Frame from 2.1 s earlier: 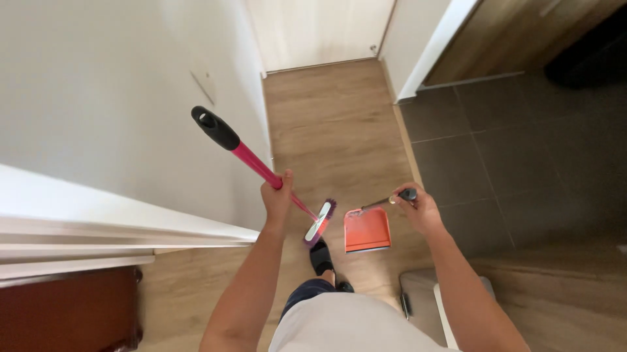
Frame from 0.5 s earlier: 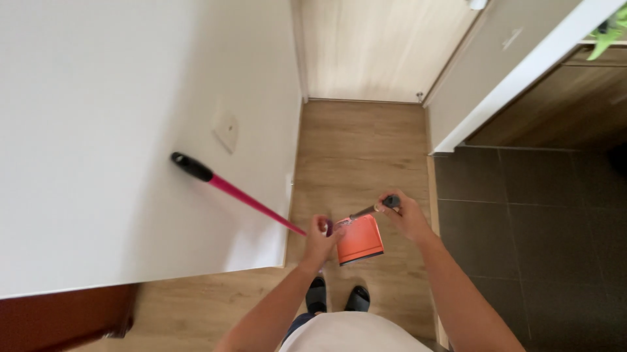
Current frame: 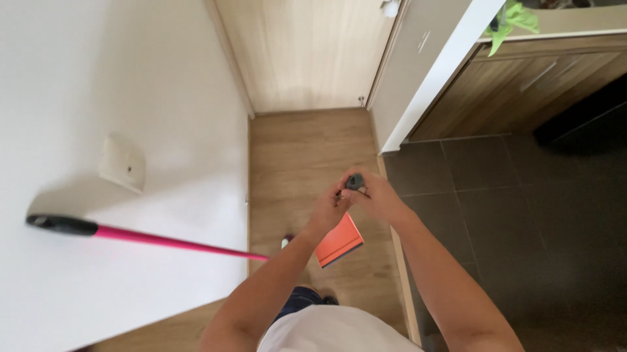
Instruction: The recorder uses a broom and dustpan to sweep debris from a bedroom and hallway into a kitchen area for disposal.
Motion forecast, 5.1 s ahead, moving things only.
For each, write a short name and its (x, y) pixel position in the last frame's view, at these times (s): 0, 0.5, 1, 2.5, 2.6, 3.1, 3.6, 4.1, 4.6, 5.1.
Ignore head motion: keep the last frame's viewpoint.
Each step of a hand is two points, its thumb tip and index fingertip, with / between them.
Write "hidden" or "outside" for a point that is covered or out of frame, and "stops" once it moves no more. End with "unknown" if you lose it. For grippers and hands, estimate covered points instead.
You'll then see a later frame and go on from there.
orange long-handled dustpan: (339, 240) (348, 173) (351, 68) outside outside outside outside (422, 34) (484, 92) (591, 117)
left hand: (353, 197)/(352, 181) (352, 127)/(351, 108) (356, 46)/(358, 39) outside outside outside outside (469, 55)/(472, 55) (508, 116)/(515, 116) (623, 135)/(625, 132)
right hand: (345, 193)/(345, 184) (344, 110)/(343, 97) (354, 24)/(361, 6) (407, 33)/(418, 23) (408, 34)/(420, 24) (405, 27)/(419, 18) (419, 22)/(436, 22) (484, 10)/(515, 11) (578, 22)/(583, 27) outside

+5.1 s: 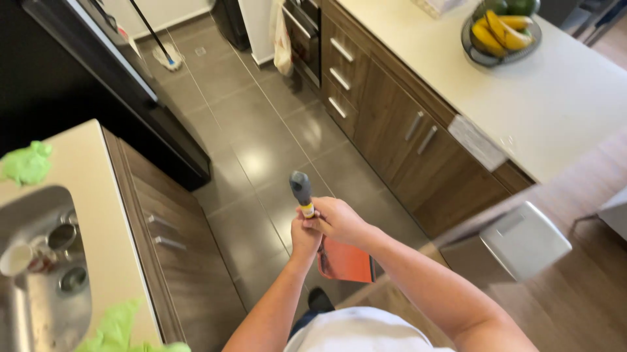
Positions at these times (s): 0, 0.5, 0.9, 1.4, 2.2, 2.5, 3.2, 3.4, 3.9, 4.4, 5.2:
orange long-handled dustpan: (343, 258) (292, 154) (263, 82) (226, 23) outside outside (245, 8) (249, 14) (249, 17) outside outside
white plastic trash bag: (281, 44) (281, 44) (281, 44) (281, 44) (281, 44) (281, 44) (284, 57) (287, 62) (287, 67) (284, 65) (275, 62)
left hand: (322, 213)/(319, 212) (278, 139)/(279, 139) (252, 89)/(243, 80) (221, 33)/(219, 41) outside outside outside (245, 3)/(238, 5) (249, 7)/(242, 10) outside outside
right hand: (304, 225)/(300, 211) (253, 115)/(246, 97) (215, 43)/(206, 33) outside (273, 10)/(275, 9) (280, 25)/(285, 26) (279, 71)/(289, 76) (284, 74)/(297, 86) (289, 84)/(292, 86) (288, 83)/(287, 85) (276, 71)/(276, 72)

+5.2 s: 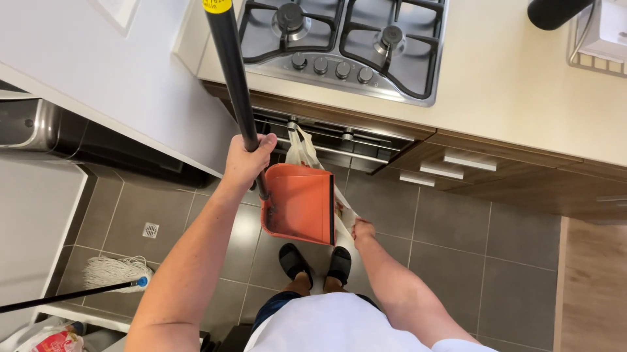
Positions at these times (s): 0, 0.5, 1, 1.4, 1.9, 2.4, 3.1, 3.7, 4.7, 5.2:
orange long-handled dustpan: (297, 202) (303, 196) (309, 198) (308, 199) (300, 201) (306, 185) (325, 182) (319, 193) (313, 183) (320, 188)
white plastic trash bag: (339, 205) (340, 202) (345, 198) (344, 198) (335, 192) (338, 195) (339, 216) (328, 216) (328, 189) (333, 207)
left hand: (275, 136)/(262, 157) (272, 109)/(264, 132) (262, 111)/(256, 135) (256, 116)/(249, 140) (256, 110)/(251, 133) (283, 92)/(274, 119) (398, 118)/(375, 126) (384, 167)/(385, 155) (355, 208)/(362, 206) (295, 157)/(291, 154)
right hand: (356, 217)/(356, 217) (359, 213)/(356, 215) (369, 207)/(366, 209) (369, 207)/(366, 209) (366, 209)/(362, 210) (362, 214)/(357, 215) (355, 221)/(349, 222) (349, 220)/(342, 221) (346, 211)/(346, 208) (358, 203)/(356, 205)

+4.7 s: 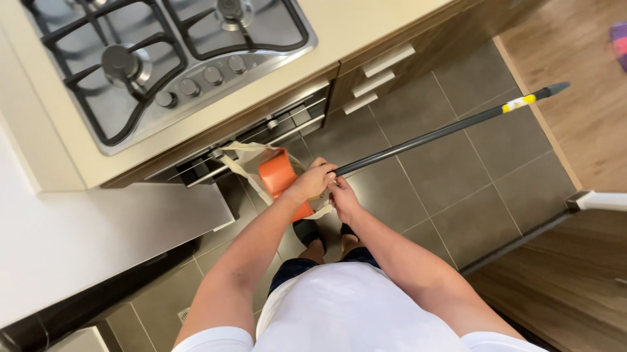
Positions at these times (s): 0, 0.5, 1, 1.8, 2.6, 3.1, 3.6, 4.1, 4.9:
orange long-handled dustpan: (282, 180) (292, 178) (290, 178) (294, 177) (293, 174) (293, 177) (294, 178) (275, 174) (255, 184)
white plastic trash bag: (299, 174) (269, 195) (262, 186) (268, 199) (262, 197) (264, 191) (261, 196) (242, 179) (244, 198)
left hand: (333, 174)/(336, 167) (249, 172)/(244, 170) (244, 167)/(252, 164) (264, 165)/(279, 163) (250, 162)/(259, 160) (257, 166)/(266, 170) (266, 164)/(284, 161) (337, 171)/(330, 162) (262, 149)/(260, 146)
right hand: (327, 181)/(325, 177) (332, 165)/(332, 167) (331, 164)/(330, 168) (333, 162)/(333, 166) (334, 160)/(335, 165) (333, 162)/(333, 165) (333, 163)/(335, 166) (318, 172)/(320, 167) (323, 171)/(318, 171)

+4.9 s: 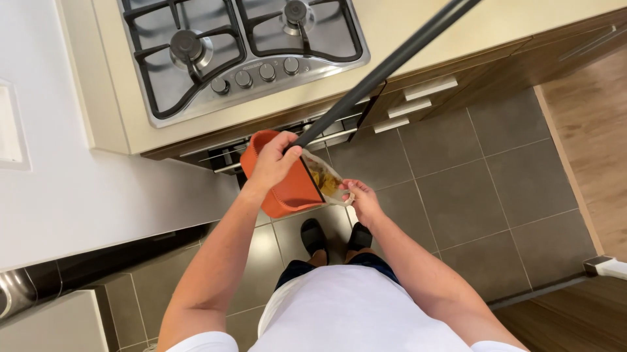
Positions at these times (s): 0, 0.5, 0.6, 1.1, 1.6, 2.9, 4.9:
orange long-handled dustpan: (286, 181) (288, 172) (285, 172) (275, 180) (348, 185) outside outside
white plastic trash bag: (325, 180) (336, 184) (333, 181) (290, 197) (290, 197) hidden hidden
left hand: (300, 149)/(298, 146) (280, 145)/(269, 138) (273, 144)/(258, 149) (245, 154)/(236, 166) (336, 158)/(331, 161) outside outside
right hand: (349, 182)/(344, 181) (356, 173)/(352, 177) (353, 175)/(349, 179) (331, 154)/(328, 149) (362, 98)/(374, 35) outside outside

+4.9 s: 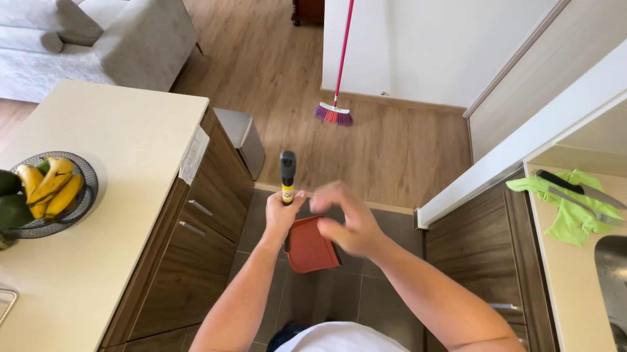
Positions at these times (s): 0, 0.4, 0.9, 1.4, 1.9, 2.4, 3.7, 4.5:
orange long-handled dustpan: (312, 244) (334, 204) (351, 117) (380, 50) (395, 24) (391, 22) (402, 18) (402, 18)
left hand: (305, 193)/(301, 202) (331, 162)/(332, 163) (356, 102)/(356, 102) (386, 49)/(383, 36) (403, 6)/outside (403, 8)/(402, 6) (414, 5)/(412, 3) outside
right hand: (321, 230)/(323, 215) (320, 164)/(318, 140) (349, 80)/(347, 68) (385, 28)/(385, 22) (399, 13)/(400, 7) (395, 23)/(392, 24) (423, 36)/(431, 32) (462, 14)/(473, 6)

